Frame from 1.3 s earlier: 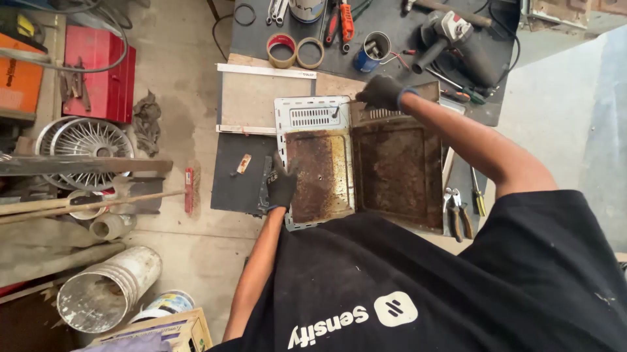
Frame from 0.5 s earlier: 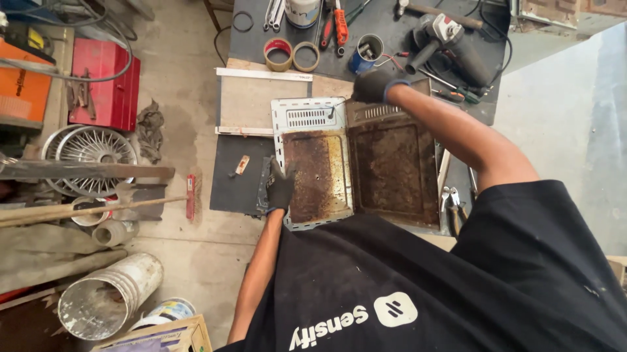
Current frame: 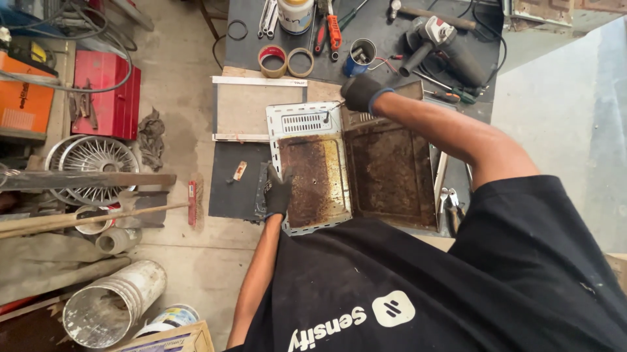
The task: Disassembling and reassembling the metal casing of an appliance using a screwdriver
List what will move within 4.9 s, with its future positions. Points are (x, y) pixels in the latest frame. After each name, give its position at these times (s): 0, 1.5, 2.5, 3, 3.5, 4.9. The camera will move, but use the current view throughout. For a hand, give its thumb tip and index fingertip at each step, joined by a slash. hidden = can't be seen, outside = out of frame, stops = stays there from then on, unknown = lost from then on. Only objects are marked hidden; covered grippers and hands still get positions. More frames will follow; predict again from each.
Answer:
red-shafted screwdriver: (345, 101) (346, 102) (343, 105) (344, 105) (342, 107) (425, 220)
left hand: (290, 169)/(273, 164) (289, 171)/(278, 171) (290, 173)/(277, 171) (291, 175)/(274, 171) (287, 174)/(272, 171) (340, 106)/(339, 110)
right hand: (345, 104)/(351, 99) (347, 101)/(351, 96) (343, 103)/(351, 106) (342, 100)/(344, 101) (348, 102)/(345, 104) (427, 237)/(431, 227)

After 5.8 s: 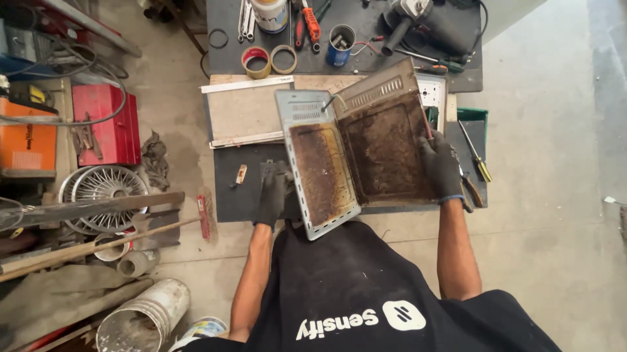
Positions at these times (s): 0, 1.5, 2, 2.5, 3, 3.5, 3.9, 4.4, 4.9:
rusty L-shaped metal casing: (353, 147) (382, 155) (387, 151) (380, 156) (394, 148) (399, 137) stops
red-shafted screwdriver: (428, 130) (434, 153) (434, 153) (433, 154) (434, 155) (436, 145) stops
left hand: (280, 168)/(290, 170) (336, 104)/(338, 102) (373, 83)/(357, 97) (339, 91)/(351, 106) (296, 157)/(291, 166) (239, 192)/(233, 197) (235, 204)/(229, 204) (248, 226)/(250, 229) (253, 228)/(258, 229)
right hand: (418, 138)/(422, 132) (425, 152)/(426, 156) (425, 154)/(427, 158) (424, 154)/(425, 157) (429, 171)/(428, 156) (421, 152)/(428, 152) stops

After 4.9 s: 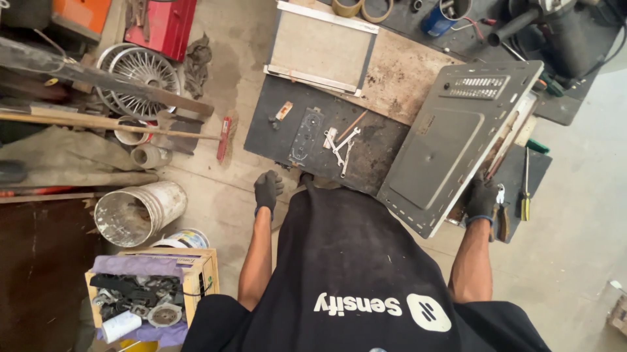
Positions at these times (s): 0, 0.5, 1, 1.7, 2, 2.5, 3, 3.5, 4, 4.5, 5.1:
rusty L-shaped metal casing: (458, 143) (449, 147) (434, 145) (452, 140) (451, 141) (454, 140) (460, 140) (462, 142) (456, 145) (469, 132) (386, 106)
red-shafted screwdriver: (493, 168) (499, 174) (512, 174) (497, 171) (494, 170) (519, 179) (537, 155) (518, 146) (482, 151) (441, 200) (399, 145)
left hand: (274, 170)/(277, 173) (403, 156)/(403, 139) (417, 140)/(407, 127) (440, 217)/(458, 188) (442, 244)/(454, 203) (424, 264)/(451, 238) (439, 237)/(445, 220) (447, 131)/(445, 117) (417, 127)/(414, 113) (411, 176)/(416, 159) (374, 154)/(374, 149)
right hand: (477, 165)/(479, 169) (483, 174)/(482, 177) (496, 179)/(494, 180) (481, 175)/(479, 174) (478, 174)/(477, 173) (503, 174)/(504, 174) (518, 155)/(515, 153) (504, 150)/(505, 144) (462, 160)/(468, 165) (449, 211)/(457, 201) (418, 155)/(426, 148)

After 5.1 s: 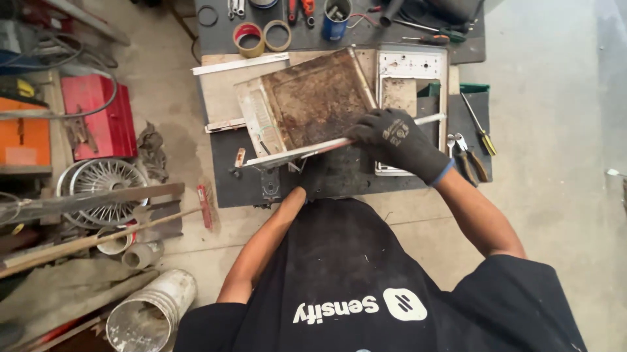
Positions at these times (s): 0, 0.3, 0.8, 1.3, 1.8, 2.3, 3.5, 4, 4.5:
rusty L-shaped metal casing: (318, 117) (305, 118) (293, 109) (306, 115) (307, 123) (298, 128) (290, 135) stops
red-shafted screwdriver: (335, 146) (319, 126) (322, 118) (311, 197) (302, 198) (284, 205) (280, 201) stops
left hand: (334, 161)/(333, 157) (321, 170)/(315, 160) (264, 140)/(260, 128) (270, 171)/(277, 159) (268, 172)/(272, 166) (266, 176)/(267, 168) stops
right hand: (354, 147)/(358, 138) (337, 127)/(341, 120) (318, 120)/(316, 96) (311, 210)/(313, 199) (312, 212)/(310, 203) (288, 219)/(287, 209) (285, 215)/(280, 204) (290, 215)/(284, 199) (280, 214)/(282, 198)

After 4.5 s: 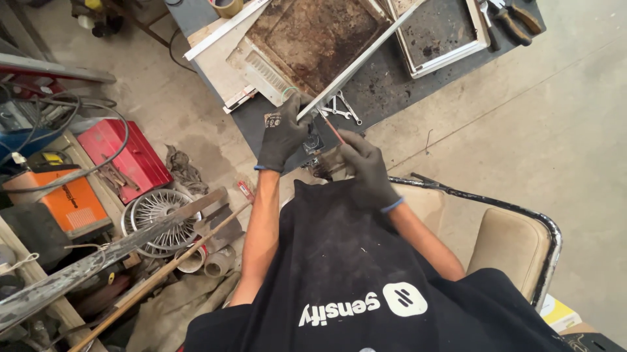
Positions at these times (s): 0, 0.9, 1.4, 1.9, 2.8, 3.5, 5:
left hand: (313, 114)/(313, 102) (314, 115)/(313, 103) (314, 115)/(313, 104) (315, 116)/(314, 104) (311, 114)/(310, 101) (312, 115)/(312, 85) (315, 111)/(315, 98)

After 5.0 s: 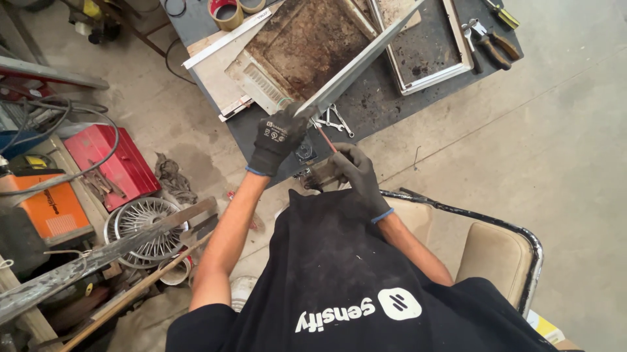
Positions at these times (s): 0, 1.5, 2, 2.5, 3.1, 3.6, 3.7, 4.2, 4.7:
rusty L-shaped metal casing: (313, 59) (318, 57) (322, 64) (329, 57) (348, 68) stops
red-shafted screwdriver: (329, 144) (344, 127) (355, 102) (379, 74) (417, 86) (424, 85) (421, 80) (425, 86) (407, 89)
left hand: (310, 119)/(310, 107) (312, 122)/(307, 105) (318, 127)/(317, 113) (317, 117)/(303, 115) (300, 190)/(298, 187) (312, 178)/(308, 177) (312, 181)/(310, 176) (310, 170)/(310, 175) (313, 170)/(312, 176)
right hand: (332, 155)/(329, 150) (347, 123)/(348, 113) (354, 125)/(356, 115) (382, 101)/(381, 91) (408, 100)/(408, 90) (419, 99)/(419, 91) (421, 99)/(418, 95) (420, 103)/(421, 94) (416, 103)/(411, 97)

